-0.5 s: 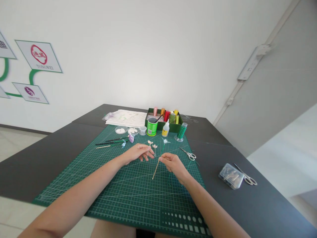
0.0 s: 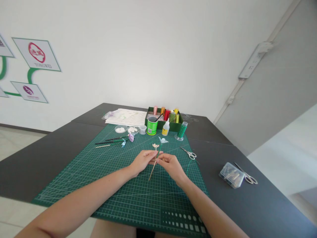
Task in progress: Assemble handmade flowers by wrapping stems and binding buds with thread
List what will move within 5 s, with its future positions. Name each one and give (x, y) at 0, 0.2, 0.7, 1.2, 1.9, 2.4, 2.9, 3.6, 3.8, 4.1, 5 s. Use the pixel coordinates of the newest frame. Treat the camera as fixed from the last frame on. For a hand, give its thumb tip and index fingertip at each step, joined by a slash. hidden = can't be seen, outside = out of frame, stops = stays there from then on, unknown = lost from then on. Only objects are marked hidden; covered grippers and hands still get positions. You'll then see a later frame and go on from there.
blue flower on green-wrapped wooden stem: (157, 159) (157, 159) (157, 157) (157, 157) (159, 154) (157, 154) (162, 154) stops
pale pink bud on wire: (155, 146) (155, 145) (155, 145) (156, 145) (158, 145) (158, 145) (164, 148) (168, 146) stops
left hand: (160, 151)/(164, 156) (159, 150)/(163, 154) (159, 150)/(163, 153) (161, 154)/(158, 155) (161, 153)/(159, 155) (159, 152)/(158, 155) (161, 157)/(162, 159) (163, 158)/(164, 160) stops
right hand: (154, 159)/(157, 164) (154, 159)/(156, 164) (154, 156)/(155, 162) (155, 156)/(154, 161) (157, 155)/(156, 159) (160, 154)/(158, 156) (161, 152)/(159, 155) (165, 150)/(163, 154) (165, 150)/(163, 153) (164, 151)/(162, 155) (164, 151)/(163, 158)

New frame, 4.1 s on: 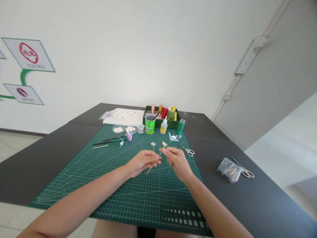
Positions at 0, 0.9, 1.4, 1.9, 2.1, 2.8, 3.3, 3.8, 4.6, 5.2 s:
blue flower on green-wrapped wooden stem: (161, 153) (161, 153) (162, 152) (156, 144) (157, 150) (170, 176) (159, 150) (139, 132) (159, 149) (159, 151)
pale pink bud on wire: (164, 144) (165, 143) (167, 142) (161, 136) (165, 147) (182, 186) (171, 152) (145, 124) (168, 145) (168, 148)
left hand: (161, 157)/(160, 160) (161, 157)/(162, 160) (161, 155)/(162, 160) (155, 148)/(155, 153) (153, 152)/(153, 158) (164, 174)/(162, 174) (152, 153)/(153, 153) (138, 135)/(140, 138) (154, 151)/(155, 155) (153, 153)/(153, 153)
right hand: (162, 149)/(160, 153) (162, 149)/(161, 156) (162, 149)/(160, 153) (159, 156)/(157, 158) (157, 162)/(155, 166) (172, 147)/(166, 146) (162, 158)/(158, 159) (172, 147)/(165, 144) (158, 152)/(154, 144) (161, 156)/(161, 161)

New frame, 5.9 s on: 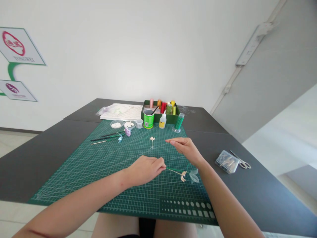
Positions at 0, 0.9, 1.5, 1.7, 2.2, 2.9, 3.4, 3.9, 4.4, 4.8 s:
blue flower on green-wrapped wooden stem: (170, 169) (147, 130) (151, 135) (156, 143) (154, 140) (167, 168) (164, 155) (152, 136) (147, 131) (151, 135)
pale pink bud on wire: (183, 176) (149, 124) (154, 128) (160, 134) (159, 134) (179, 171) (175, 154) (155, 128) (147, 124) (153, 127)
left hand: (164, 168)/(161, 169) (144, 135)/(143, 138) (151, 140)/(149, 143) (155, 145)/(152, 149) (151, 144)/(151, 147) (159, 166)/(160, 169) (158, 159)/(159, 155) (151, 141)/(149, 145) (148, 136)/(145, 139) (152, 139)/(149, 144)
right hand: (169, 142)/(165, 142) (176, 139)/(169, 141) (165, 141)/(162, 133) (156, 149)/(152, 142) (156, 150)/(155, 153) (166, 145)/(162, 144) (164, 151)/(161, 152) (171, 144)/(168, 147) (192, 136)/(189, 137) (162, 142)/(158, 137)

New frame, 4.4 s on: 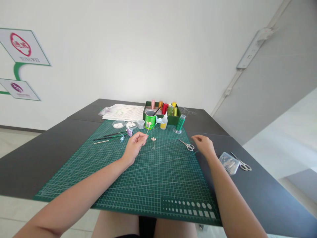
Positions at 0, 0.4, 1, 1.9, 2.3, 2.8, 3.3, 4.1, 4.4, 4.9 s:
blue flower on green-wrapped wooden stem: (148, 132) (153, 135) (159, 143) (161, 144) (158, 142) (155, 141) (163, 158) (165, 161) (164, 161) (172, 169)
pale pink bud on wire: (149, 124) (155, 127) (162, 134) (166, 137) (162, 133) (162, 135) (174, 159) hidden hidden (183, 174)
left hand: (149, 136)/(147, 139) (153, 139)/(151, 144) (160, 145)/(157, 150) (161, 148)/(158, 152) (157, 144)/(155, 148) (153, 143)/(152, 146) (158, 158)/(158, 160) (161, 162)/(160, 166) (160, 162)/(160, 165) (164, 167)/(163, 169)
right hand: (193, 137)/(190, 138) (163, 143)/(159, 137) (158, 143)/(156, 144) (161, 144)/(160, 146) (159, 144)/(159, 147) (157, 152)/(157, 154) (167, 147)/(164, 147) (166, 156)/(160, 155) (166, 157)/(159, 156) (169, 143)/(165, 142)

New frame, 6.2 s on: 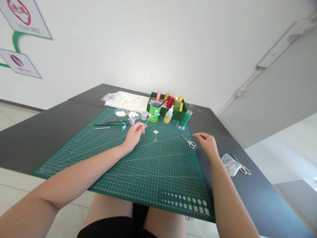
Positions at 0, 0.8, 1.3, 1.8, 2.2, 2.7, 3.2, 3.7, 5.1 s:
blue flower on green-wrapped wooden stem: (148, 122) (160, 135) (159, 137) (161, 142) (167, 154) (171, 159) (165, 140) (150, 124) (163, 138)
pale pink bud on wire: (151, 116) (166, 129) (167, 132) (171, 140) (177, 158) (182, 165) (174, 139) (154, 118) (173, 135)
left hand: (145, 126)/(146, 128) (157, 138)/(158, 140) (155, 140)/(157, 141) (156, 143)/(156, 145) (161, 152)/(160, 153) (164, 156)/(162, 157) (157, 141)/(159, 140) (147, 128)/(148, 129) (161, 141)/(162, 143)
right hand: (195, 134)/(192, 136) (159, 139)/(157, 138) (160, 144)/(159, 147) (161, 149)/(159, 151) (170, 141)/(166, 141) (170, 141)/(166, 140) (165, 151)/(161, 152) (191, 133)/(187, 136) (160, 139)/(155, 138)

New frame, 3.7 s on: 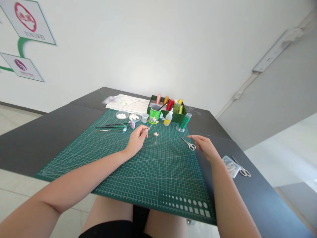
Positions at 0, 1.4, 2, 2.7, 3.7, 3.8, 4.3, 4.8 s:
blue flower on green-wrapped wooden stem: (151, 126) (164, 140) (161, 136) (169, 160) (160, 135) (157, 132) (155, 130) (161, 137)
pale pink bud on wire: (155, 121) (173, 137) (168, 132) (179, 164) (168, 132) (164, 127) (161, 126) (168, 133)
left hand: (148, 130)/(149, 132) (162, 143)/(162, 145) (156, 139)/(158, 141) (163, 158)/(162, 160) (154, 138)/(156, 140) (152, 136)/(153, 137) (151, 134)/(152, 135) (158, 140)/(158, 141)
right hand: (191, 136)/(187, 138) (161, 141)/(156, 140) (162, 144)/(158, 146) (174, 141)/(170, 142) (168, 146)/(165, 147) (173, 140)/(170, 142) (197, 137)/(193, 136) (162, 143)/(159, 135)

